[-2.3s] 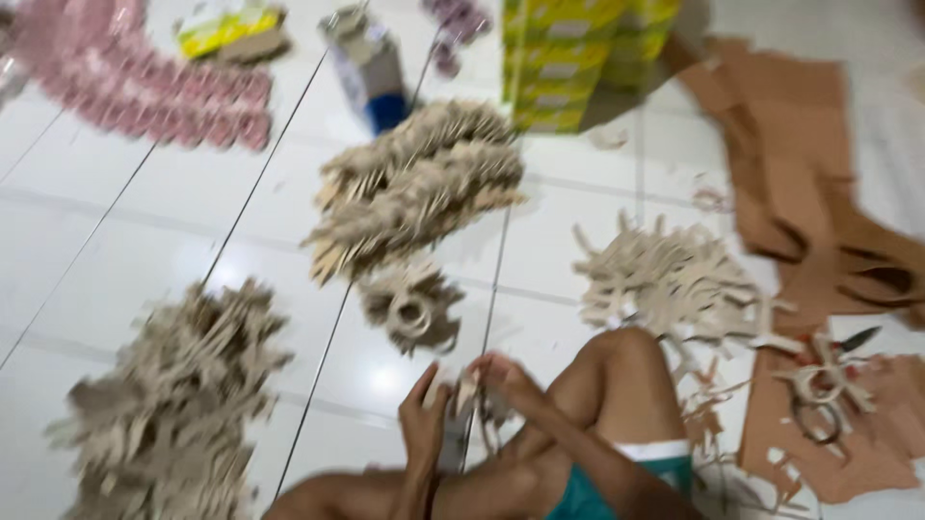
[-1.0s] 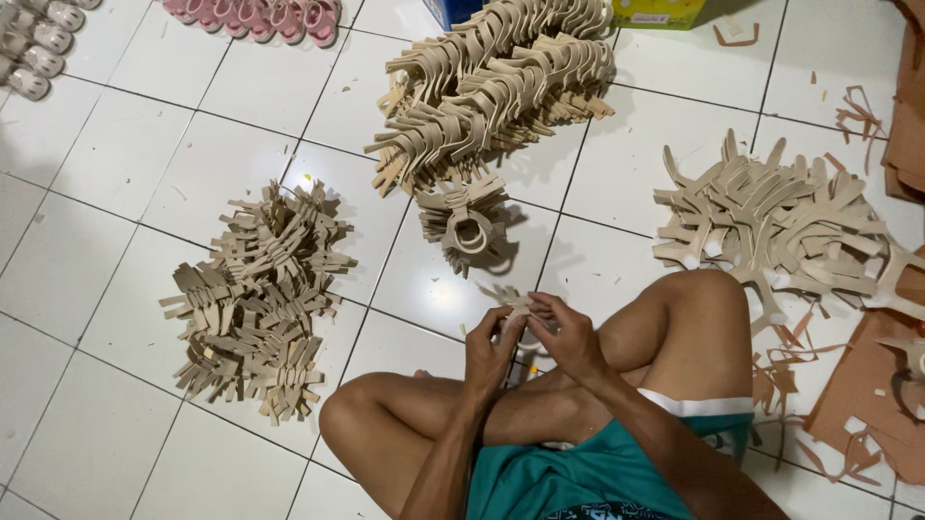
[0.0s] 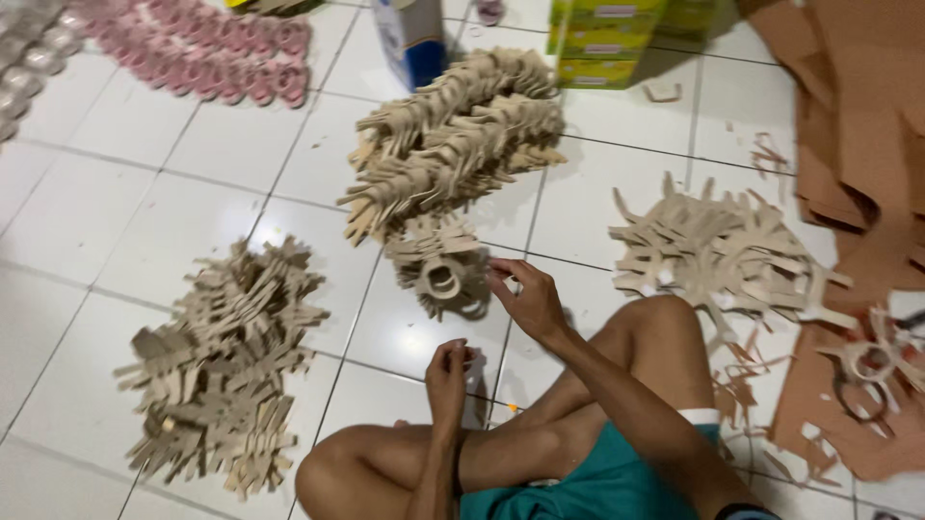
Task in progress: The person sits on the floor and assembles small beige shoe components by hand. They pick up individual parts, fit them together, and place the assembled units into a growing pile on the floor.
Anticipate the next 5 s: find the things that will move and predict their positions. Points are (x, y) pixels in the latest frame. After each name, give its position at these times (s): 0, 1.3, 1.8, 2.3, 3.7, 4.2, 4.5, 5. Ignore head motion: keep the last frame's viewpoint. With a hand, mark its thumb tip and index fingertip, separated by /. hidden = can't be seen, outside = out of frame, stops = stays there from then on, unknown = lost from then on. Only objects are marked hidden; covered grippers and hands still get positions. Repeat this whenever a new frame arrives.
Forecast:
beige ankle strap piece: hidden (529, 342) (491, 365) (508, 359) (504, 366) stops
beige woven sandal front: (263, 445) (263, 445) (263, 445) (273, 417) (505, 400) (507, 398) stops
left hand: (458, 346)/(467, 344) (491, 349)/(484, 344) (483, 365)/(470, 355) (304, 434)/(304, 420) (493, 375)/(488, 371) (495, 371)/(500, 373) (496, 377)/(486, 361) (508, 373)/(504, 371)
right hand: (491, 278)/(494, 261) (500, 364)/(492, 337) (491, 365)/(486, 356) (500, 363)/(497, 353) (508, 368)/(508, 372) (506, 367)/(507, 367) (504, 375)/(512, 374) (514, 373)/(519, 361)

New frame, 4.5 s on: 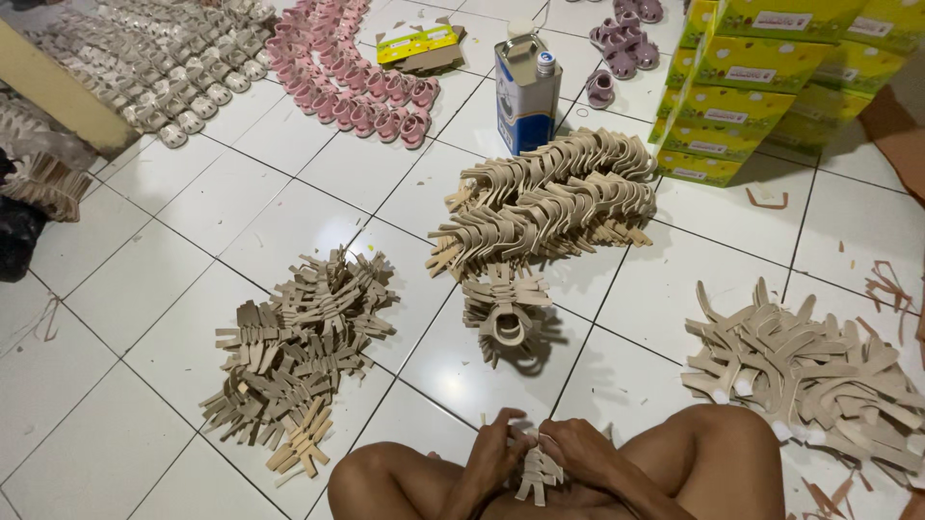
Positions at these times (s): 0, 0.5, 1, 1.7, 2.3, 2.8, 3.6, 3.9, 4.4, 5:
beige ankle strap piece: (538, 432) (542, 435) (537, 440) (535, 431) (525, 426) (538, 431) (524, 410) (524, 407) (542, 425) (543, 343)
beige woven sandal front: (538, 469) (545, 464) (539, 465) (538, 457) (537, 459) (570, 453) (537, 454) (540, 444) (539, 396) (545, 297)
left hand: (530, 439)/(523, 421) (544, 440)/(539, 436) (535, 444)/(532, 438) (534, 428)/(539, 423) (518, 410)/(519, 405) (543, 433)/(543, 425) (522, 426)/(521, 392) (526, 420)/(519, 394) (542, 427)/(528, 409) (482, 396)/(504, 401)
right hand: (539, 441)/(547, 442) (550, 442)/(557, 431) (547, 466)/(550, 442) (548, 449)/(559, 429) (539, 425)/(537, 421) (562, 404)/(552, 402) (539, 421)/(541, 420) (539, 416)/(545, 411) (548, 426)/(545, 394) (559, 338)/(564, 317)

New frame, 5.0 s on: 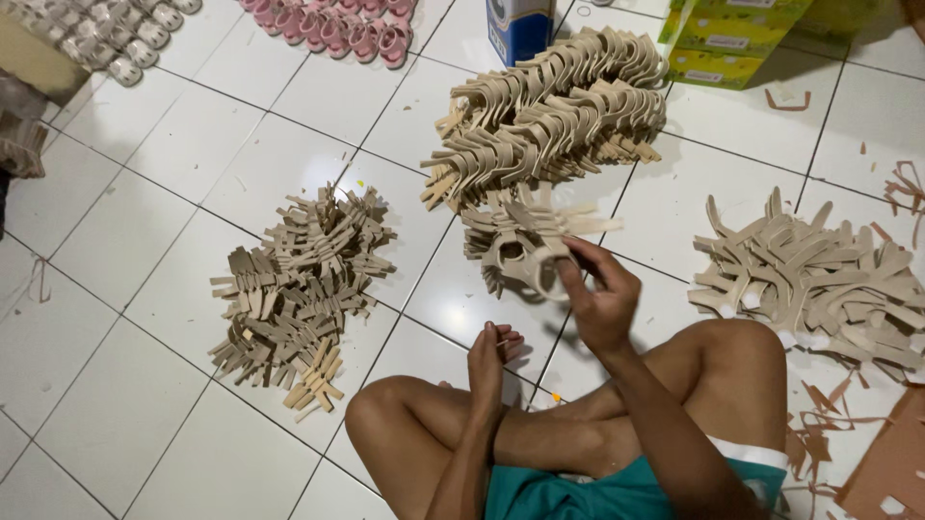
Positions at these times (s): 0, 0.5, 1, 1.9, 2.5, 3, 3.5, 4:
beige ankle strap piece: (551, 272) (509, 250) stops
beige woven sandal front: (551, 224) (508, 212) stops
beige ankle strap piece: hidden hidden (796, 285) (589, 337) (555, 331) (581, 346) (576, 346) (558, 331)
beige woven sandal front: hidden hidden hidden hidden hidden (313, 329) (311, 334) (440, 310)
left hand: (488, 328)/(509, 332) (496, 334)/(510, 340) (494, 339)/(497, 343) (524, 329)/(521, 328) (518, 325)/(505, 319) (333, 323)/(321, 319) (310, 345)/(295, 343) (413, 306)/(417, 300)
right hand: (565, 266)/(570, 244) (584, 259)/(593, 242) (766, 275)/(811, 286) (534, 345)/(525, 312) (524, 337)/(527, 323) (544, 338)/(543, 335) (533, 343)/(533, 339) (550, 329)/(544, 327)

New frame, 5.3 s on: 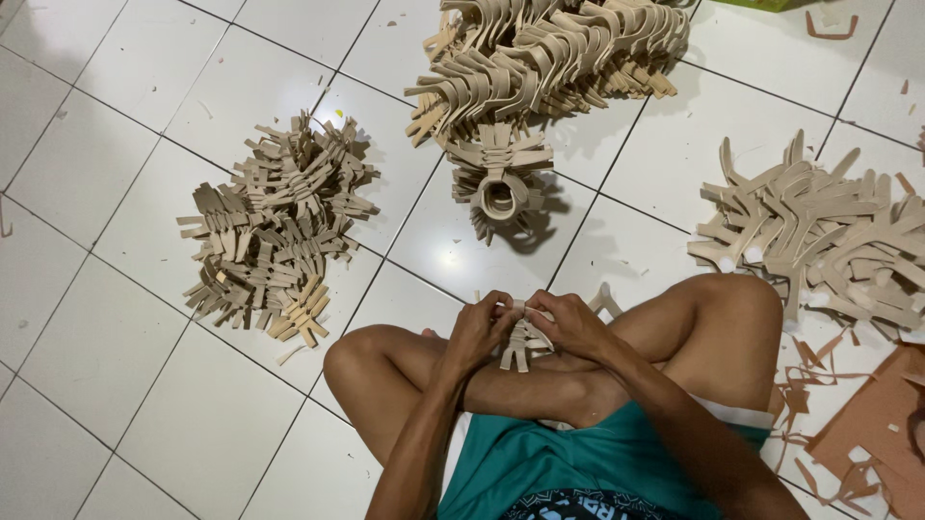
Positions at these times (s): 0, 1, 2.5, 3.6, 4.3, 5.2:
beige ankle strap piece: (535, 308) (525, 299) (527, 287) (549, 274) (550, 302) (489, 197)
beige woven sandal front: (520, 341) (518, 335) (538, 318) (542, 238) (539, 265) (498, 153)
left hand: (517, 311)/(510, 309) (514, 301)/(519, 292) (510, 269)/(503, 251) (553, 282)/(507, 251) (542, 278)/(540, 273) (492, 265)/(511, 270)
right hand: (528, 316)/(530, 311) (527, 310)/(526, 292) (547, 276)/(547, 274) (575, 256)/(569, 237) (562, 282)/(557, 264) (515, 189)/(528, 174)

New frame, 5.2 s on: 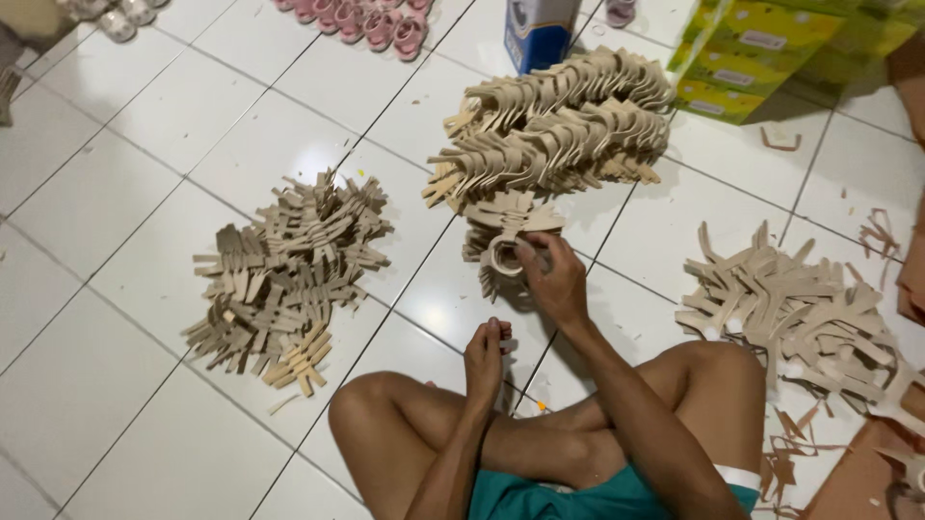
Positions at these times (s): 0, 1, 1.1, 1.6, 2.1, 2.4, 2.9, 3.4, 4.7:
beige ankle strap piece: hidden (772, 322) (782, 323) (531, 361) (558, 359) (556, 349) (578, 358) (577, 362) (564, 364)
beige woven sandal front: (299, 361) (299, 361) (299, 361) (299, 361) (299, 361) (299, 361) (299, 361) (329, 367) (550, 392)
left hand: (491, 323)/(508, 330) (467, 346)/(468, 350) (472, 349)/(473, 355) (488, 353)/(482, 353) (515, 347)/(507, 332) (542, 349)/(539, 342) (334, 308)/(327, 309) (323, 359)/(309, 380) (523, 367)/(528, 355)
right hand: (520, 251)/(532, 239) (758, 316)/(784, 311) (772, 316)/(799, 307) (494, 368)/(491, 352) (523, 358)/(520, 347) (547, 354)/(542, 347) (538, 356)/(535, 345) (530, 362)/(528, 354) (532, 369)/(527, 365)

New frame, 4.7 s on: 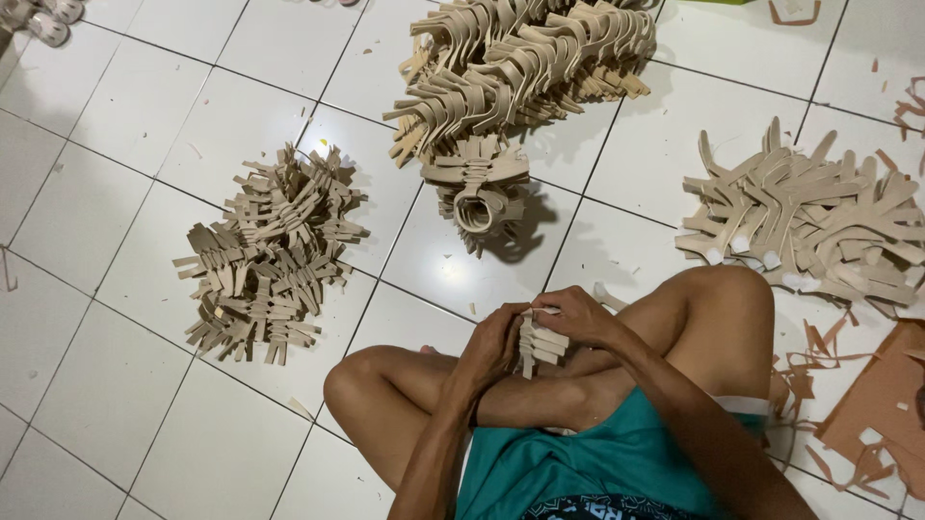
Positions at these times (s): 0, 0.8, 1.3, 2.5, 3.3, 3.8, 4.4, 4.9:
beige ankle strap piece: (564, 306) (557, 309) (545, 303) (513, 298) (551, 308) (563, 329) (581, 247) (504, 205)
beige woven sandal front: (539, 344) (540, 350) (534, 338) (534, 337) (551, 270) (561, 301) (574, 199) (489, 168)
left hand: (520, 317)/(525, 303) (524, 324)/(524, 312) (504, 304)/(499, 300) (513, 303)/(505, 278) (549, 325)/(517, 299) (556, 318)/(554, 309) (491, 278)/(510, 282) (484, 229)/(504, 215)
right hand: (534, 314)/(530, 311) (535, 325)/(542, 318) (524, 317)/(519, 303) (536, 305)/(537, 302) (567, 301)/(557, 278) (573, 322)/(570, 300) (607, 242)/(616, 219) (508, 203)/(517, 182)

